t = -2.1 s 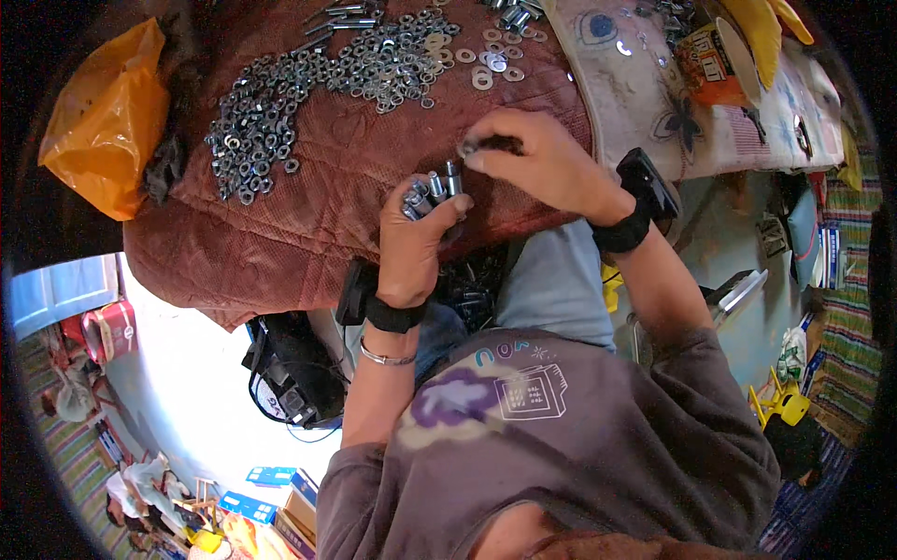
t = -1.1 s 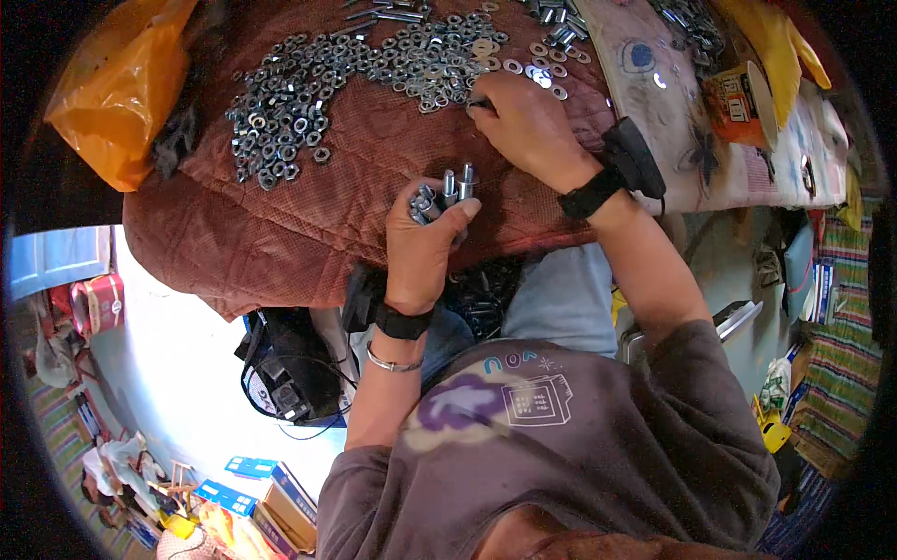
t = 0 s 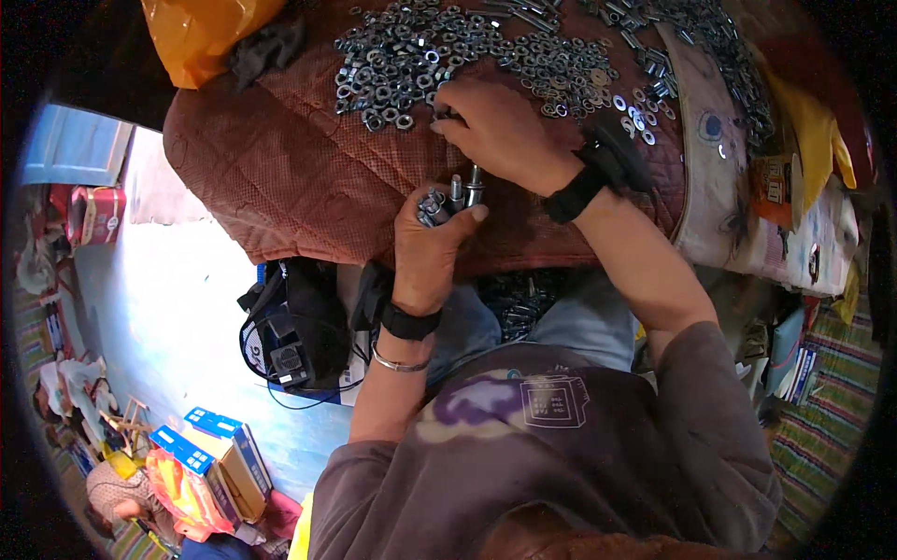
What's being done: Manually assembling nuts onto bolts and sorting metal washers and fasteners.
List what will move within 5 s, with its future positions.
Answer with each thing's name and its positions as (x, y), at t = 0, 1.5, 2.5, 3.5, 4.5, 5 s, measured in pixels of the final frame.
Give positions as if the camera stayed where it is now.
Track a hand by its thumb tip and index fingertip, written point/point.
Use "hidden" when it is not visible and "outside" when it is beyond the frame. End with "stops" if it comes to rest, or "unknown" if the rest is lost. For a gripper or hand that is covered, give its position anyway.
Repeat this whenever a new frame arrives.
bunch of steel bolts: (439, 204) (505, 241) (502, 248) (517, 238) (490, 209) (483, 204)
steel bolt: (475, 185) (537, 234) (533, 241) hidden hidden hidden
steel bolt: hidden hidden hidden (543, 231) (525, 199) (520, 191)
large flat washer: hidden hidden hidden (560, 219) (524, 205) (519, 198)
hex nut: (442, 112) (546, 228) (540, 235) hidden hidden hidden
left hand: (482, 208)/(462, 201) (537, 249)/(523, 241) (533, 263)/(517, 253) (554, 250)/(544, 240) (532, 219)/(520, 209) (524, 209)/(515, 203)
right hand: (441, 125)/(443, 102) (554, 216)/(558, 208) (603, 250)/(594, 208) (567, 234)/(564, 215) (569, 124)/(571, 102) (567, 137)/(570, 119)

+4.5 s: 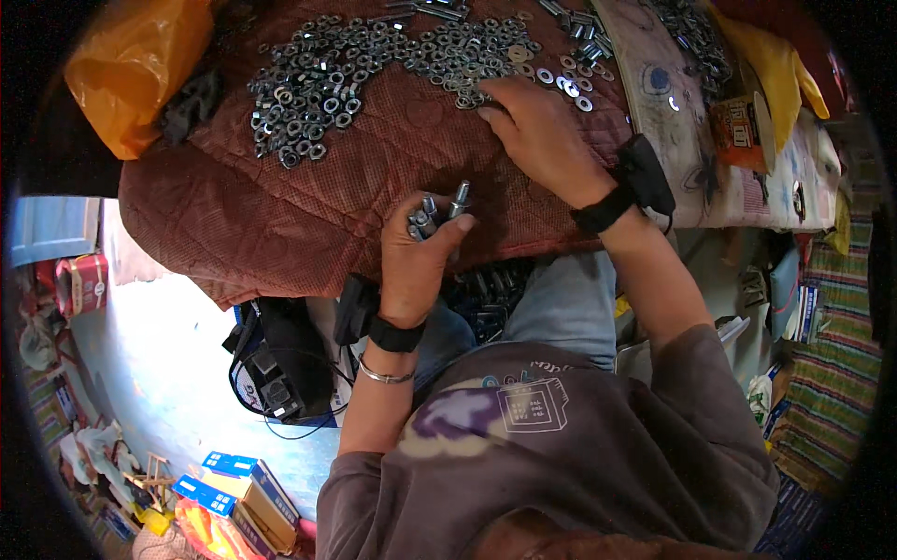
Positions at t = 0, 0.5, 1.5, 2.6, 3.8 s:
bunch of steel bolts: (423, 218) (416, 215) (407, 207) (437, 237) (417, 238)
steel bolt: (458, 200) (452, 193) (443, 186) (472, 226) (456, 220)
large flat washer: (458, 206) (452, 200) (442, 190) hidden hidden
hex nut: hidden hidden (421, 57) (481, 202) (459, 209)
left hand: (468, 220)/(455, 211) (458, 211)/(449, 206) (451, 203)/(436, 202) (476, 240)/(459, 231) (467, 235)/(448, 235)
right hand: (490, 111)/(489, 88) (491, 125)/(492, 106) (417, 67)/(429, 50) (486, 217)/(488, 201) (520, 288)/(508, 218)

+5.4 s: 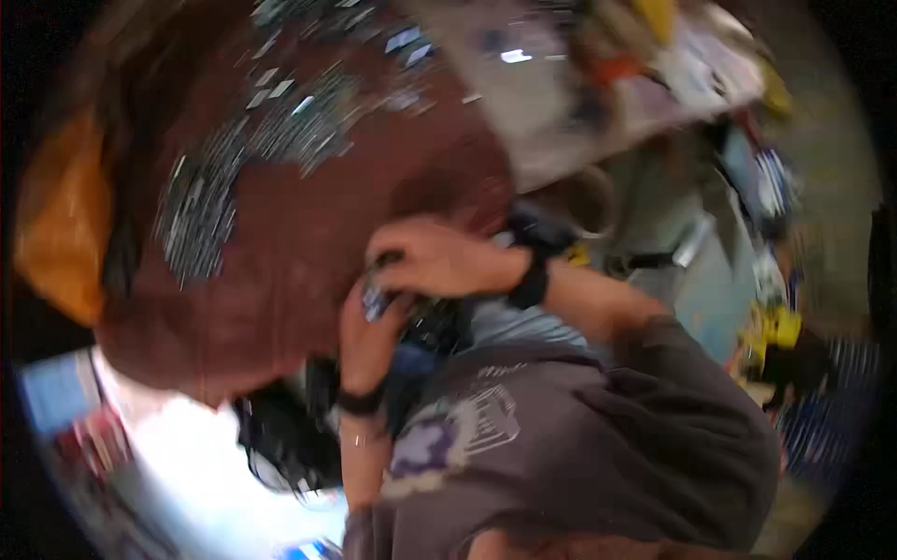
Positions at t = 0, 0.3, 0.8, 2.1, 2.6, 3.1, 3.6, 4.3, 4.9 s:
bunch of steel bolts: (374, 298) (421, 291) (400, 282) (321, 269) (323, 270) (330, 271) (316, 284) (316, 286) (327, 298)
steel bolt: hidden hidden hidden (337, 240) (338, 240) (349, 253) (330, 256) (332, 259) (345, 268)
small lock washer: hidden hidden hidden (355, 151) (357, 162) (341, 234) (331, 255) (332, 259) hidden
hex nut: hidden hidden hidden hidden hidden hidden (248, 199) (318, 245) (345, 256)
left hand: (412, 292)/(402, 274) (457, 289)/(443, 269) (431, 282)/(417, 267) (347, 254)/(343, 253) (348, 254)/(345, 251) (357, 256)/(350, 253) (341, 269)/(330, 267) (341, 271)/(333, 268) (354, 285)/(342, 285)
right hand: (384, 281)/(380, 263) (434, 276)/(440, 266) (430, 267)/(432, 258) (360, 158)/(362, 144) (362, 173)/(362, 156) (342, 237)/(349, 227) (257, 207)/(257, 190) (324, 242)/(316, 232) (320, 241)/(322, 228)

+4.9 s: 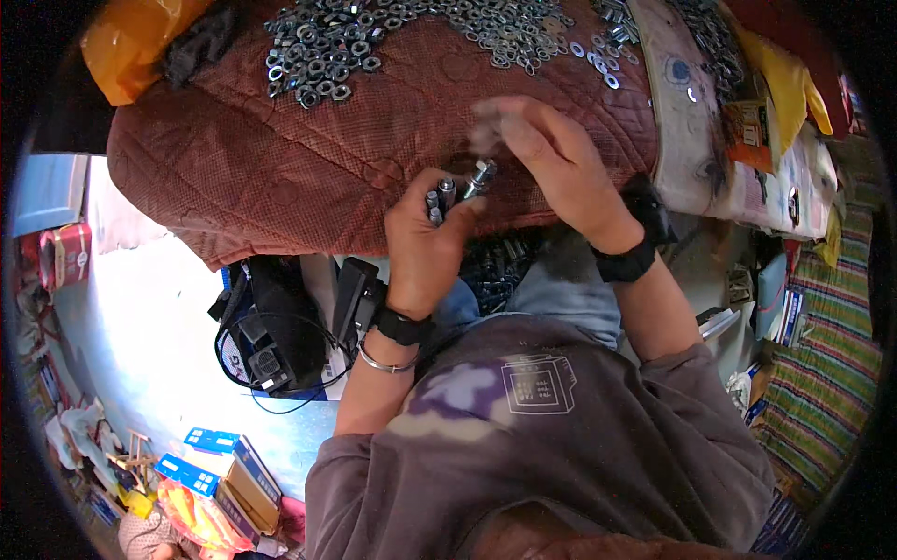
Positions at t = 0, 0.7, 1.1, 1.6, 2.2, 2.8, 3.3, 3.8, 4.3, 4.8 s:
bunch of steel bolts: (440, 200) (441, 235) (460, 218) (476, 222) (470, 207) (474, 195) (469, 218) (473, 211) (482, 225) (464, 217)
steel bolt: (478, 181) (482, 236) hidden hidden hidden hidden hidden hidden hidden hidden
large flat washer: hidden hidden hidden (604, 87) (586, 99) (547, 139) (512, 222) (524, 221) (514, 193) (495, 197)
hex nut: (485, 169) (488, 222) hidden hidden hidden hidden hidden hidden hidden hidden
left hand: (479, 202)/(464, 195) (464, 238)/(455, 230) (482, 217)/(490, 217) (497, 206)/(507, 213) (500, 205)/(505, 210) (506, 192)/(508, 182) (460, 182)/(484, 182) (479, 195)/(500, 200) (510, 220)/(512, 214) (492, 215)/(487, 206)
right hand: (487, 140)/(479, 129) (565, 167)/(553, 149) (607, 90)/(616, 81) (603, 87)/(614, 75) (588, 98)/(595, 86) (572, 132)/(545, 129) (512, 236)/(508, 211) (525, 233)/(531, 208) (521, 202)/(521, 186) (503, 211)/(504, 193)

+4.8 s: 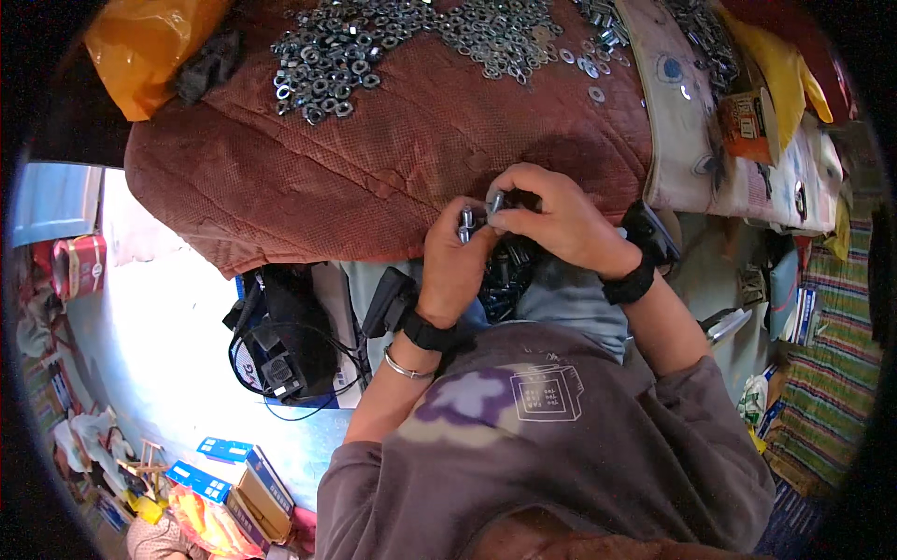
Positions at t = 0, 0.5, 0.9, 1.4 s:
bunch of steel bolts: (467, 224) (435, 214) (428, 211) (437, 208)
large flat washer: (495, 203) (470, 197) (452, 193) (463, 191)
hex nut: hidden (377, 82) (432, 112) (459, 114)
left hand: (494, 221)/(488, 212) (470, 207)/(464, 196) (460, 200)/(460, 194) (473, 201)/(468, 195)
right hand: (502, 215)/(504, 198) (384, 93)/(390, 73) (439, 117)/(436, 99) (462, 126)/(459, 100)

